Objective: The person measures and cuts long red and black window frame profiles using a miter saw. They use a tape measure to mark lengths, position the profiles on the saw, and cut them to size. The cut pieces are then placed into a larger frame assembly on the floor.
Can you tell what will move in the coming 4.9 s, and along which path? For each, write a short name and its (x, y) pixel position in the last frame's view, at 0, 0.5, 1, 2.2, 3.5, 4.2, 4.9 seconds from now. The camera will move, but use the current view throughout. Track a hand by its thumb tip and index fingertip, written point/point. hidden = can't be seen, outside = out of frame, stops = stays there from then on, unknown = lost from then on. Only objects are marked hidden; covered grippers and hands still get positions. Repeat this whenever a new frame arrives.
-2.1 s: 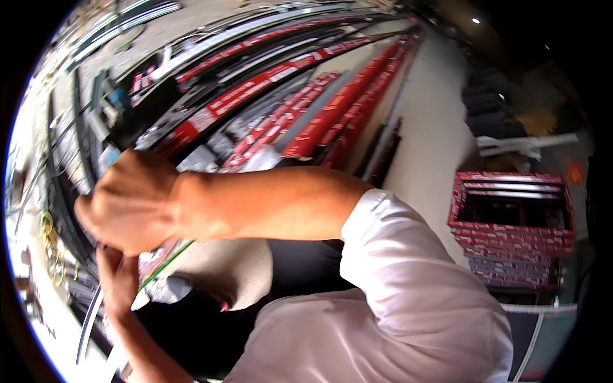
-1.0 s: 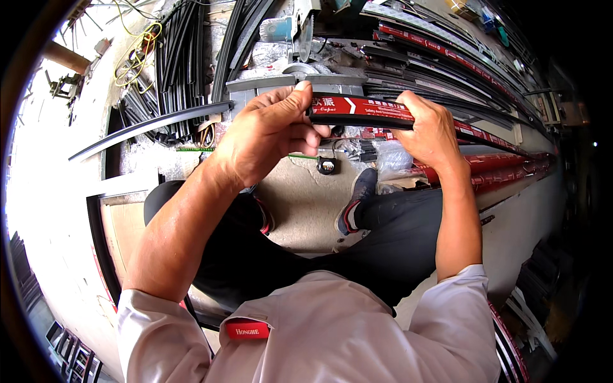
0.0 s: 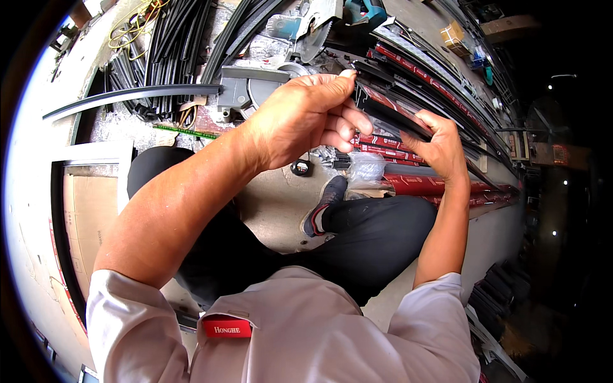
long red and black frame profile: (402, 117) (404, 116) (406, 116) (409, 103) (395, 117) (432, 153) (424, 142)
left hand: (349, 72)/(365, 102) (354, 68)/(359, 106) (386, 116)/(363, 112) (391, 100)/(370, 114) (331, 80)/(346, 108) (349, 149)/(356, 116) (217, 81)/(217, 80)
right hand: (399, 134)/(413, 135) (397, 134)/(409, 138) (423, 132)/(413, 118) (422, 115)/(418, 107) (387, 126)/(401, 110) (370, 134)/(375, 129) (461, 156)/(464, 170)

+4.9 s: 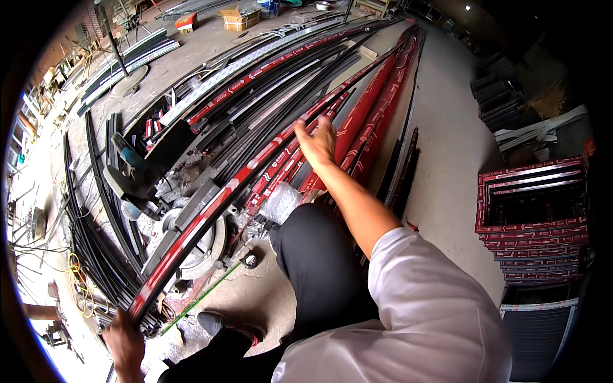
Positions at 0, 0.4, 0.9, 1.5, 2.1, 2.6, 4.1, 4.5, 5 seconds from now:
long red and black frame profile: (263, 160) (279, 164) (239, 103) (256, 169) (228, 206) (221, 194) (222, 183) (226, 184) (217, 189)
left hand: (130, 319)/(128, 321) (124, 381)/(118, 376) unknown
right hand: (297, 122)/(318, 120) (306, 120)/(300, 127) (288, 53)/(272, 63) (284, 123)/(276, 134) (259, 153)/(268, 159) (249, 169)/(242, 155) (231, 180)/(229, 178) (238, 173)/(229, 167) (240, 172)/(231, 166)

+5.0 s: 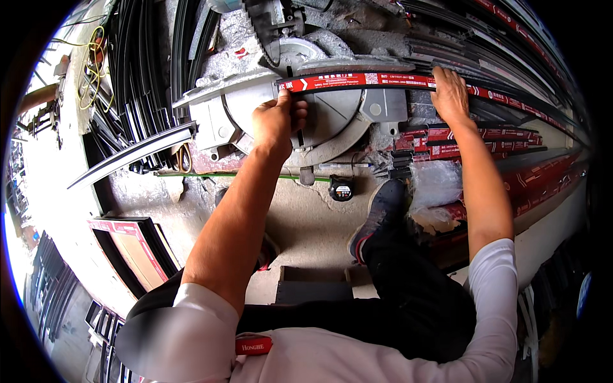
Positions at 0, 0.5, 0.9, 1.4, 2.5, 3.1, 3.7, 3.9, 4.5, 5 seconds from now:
long red and black frame profile: (402, 81) (406, 79) (401, 80) (395, 79) (396, 79) (398, 80) (396, 79) (393, 80) stops
right hand: (435, 89)/(435, 74) (413, 91)/(417, 70) (407, 87)/(411, 71) (410, 87)/(413, 70) (411, 87)/(414, 69) (407, 89)/(412, 65) (401, 73)/(405, 55) (402, 73)/(404, 56) (396, 81)/(404, 48) (384, 85)/(388, 50)

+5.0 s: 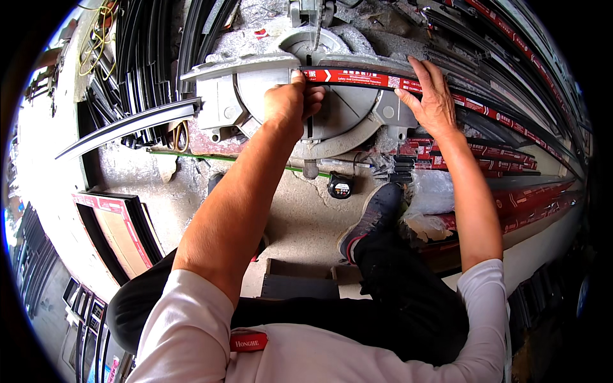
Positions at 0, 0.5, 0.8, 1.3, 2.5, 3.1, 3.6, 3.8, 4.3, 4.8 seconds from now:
long red and black frame profile: (407, 85) (408, 84) (404, 83) (403, 83) (404, 83) (402, 81) (402, 83) (394, 77) (455, 96) (462, 99)
miter saw head with blue handle: (314, 13) (314, 13) (314, 13) (314, 13) outside outside outside (313, 2) outside (344, 39)
right hand: (400, 90)/(410, 57) (400, 88)/(413, 56) (402, 77)/(426, 54) (401, 84)/(425, 67) (394, 79)/(416, 66) (393, 79)/(416, 64) (394, 81)/(411, 67) (395, 81)/(409, 69) (391, 82)/(402, 68) (392, 82)/(402, 68)

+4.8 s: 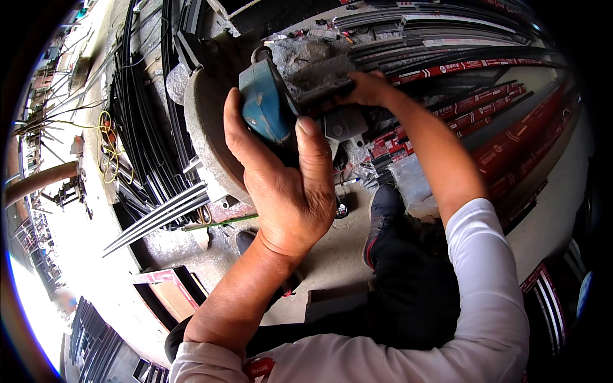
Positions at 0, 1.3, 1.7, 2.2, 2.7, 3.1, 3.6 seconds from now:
miter saw head with blue handle: (251, 110) (262, 128) (263, 131) (265, 134) (268, 140) (270, 144) (271, 147)
left hand: (312, 124)/(232, 95) (325, 157)/(252, 126) (328, 161)/(253, 131) (327, 166)/(258, 136) (327, 172)/(264, 144) (331, 175)/(268, 147) (334, 181)/(271, 153)

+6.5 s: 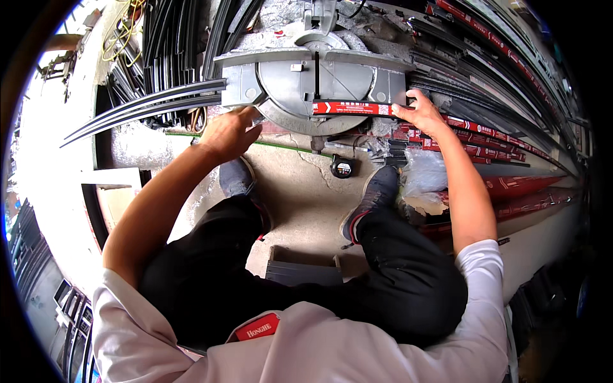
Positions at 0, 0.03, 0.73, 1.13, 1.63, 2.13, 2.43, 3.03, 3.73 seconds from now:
long red and black frame profile: (402, 113) (402, 112) (404, 115) (405, 115) (401, 114) (401, 115) (402, 114) (397, 108) (388, 109)
small profile offcut: (297, 67) (297, 67) (297, 67) (299, 68) (289, 79) (190, 29) hidden hidden hidden
left hand: (258, 127)/(255, 115) (262, 126)/(259, 113) (311, 106)/(317, 96) (288, 81)/(298, 66) (293, 89)/(288, 80) (183, 19)/(190, 22) (183, 0)/(195, 1) (316, 115)/(318, 126) (306, 108)/(312, 116)

